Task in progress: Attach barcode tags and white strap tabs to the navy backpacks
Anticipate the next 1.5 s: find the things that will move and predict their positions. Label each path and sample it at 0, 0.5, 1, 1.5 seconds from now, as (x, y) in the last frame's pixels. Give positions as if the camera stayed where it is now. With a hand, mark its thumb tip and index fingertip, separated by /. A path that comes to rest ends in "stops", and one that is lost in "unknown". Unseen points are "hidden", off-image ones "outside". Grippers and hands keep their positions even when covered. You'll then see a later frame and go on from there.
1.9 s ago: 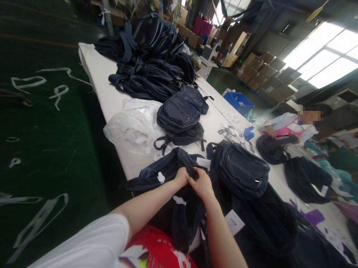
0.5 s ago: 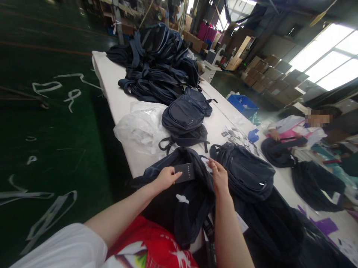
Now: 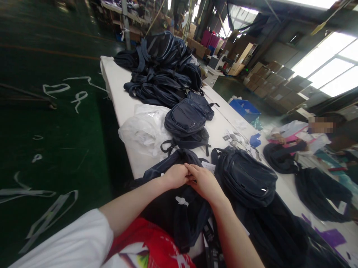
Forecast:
black barcode hang tag: (191, 172) (198, 168) (203, 184) (186, 167)
left hand: (193, 178)/(189, 179) (188, 167)/(188, 178) (181, 168)/(179, 172) (162, 177)/(157, 168)
right hand: (190, 182)/(182, 164) (210, 171)/(208, 169) (202, 197)/(199, 193) (204, 185)/(209, 183)

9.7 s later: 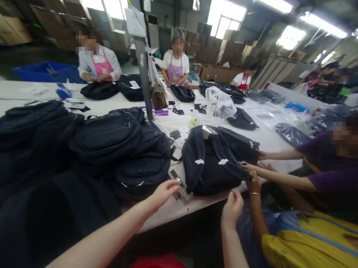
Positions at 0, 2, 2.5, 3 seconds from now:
right hand: (232, 191)/(231, 188) outside outside outside

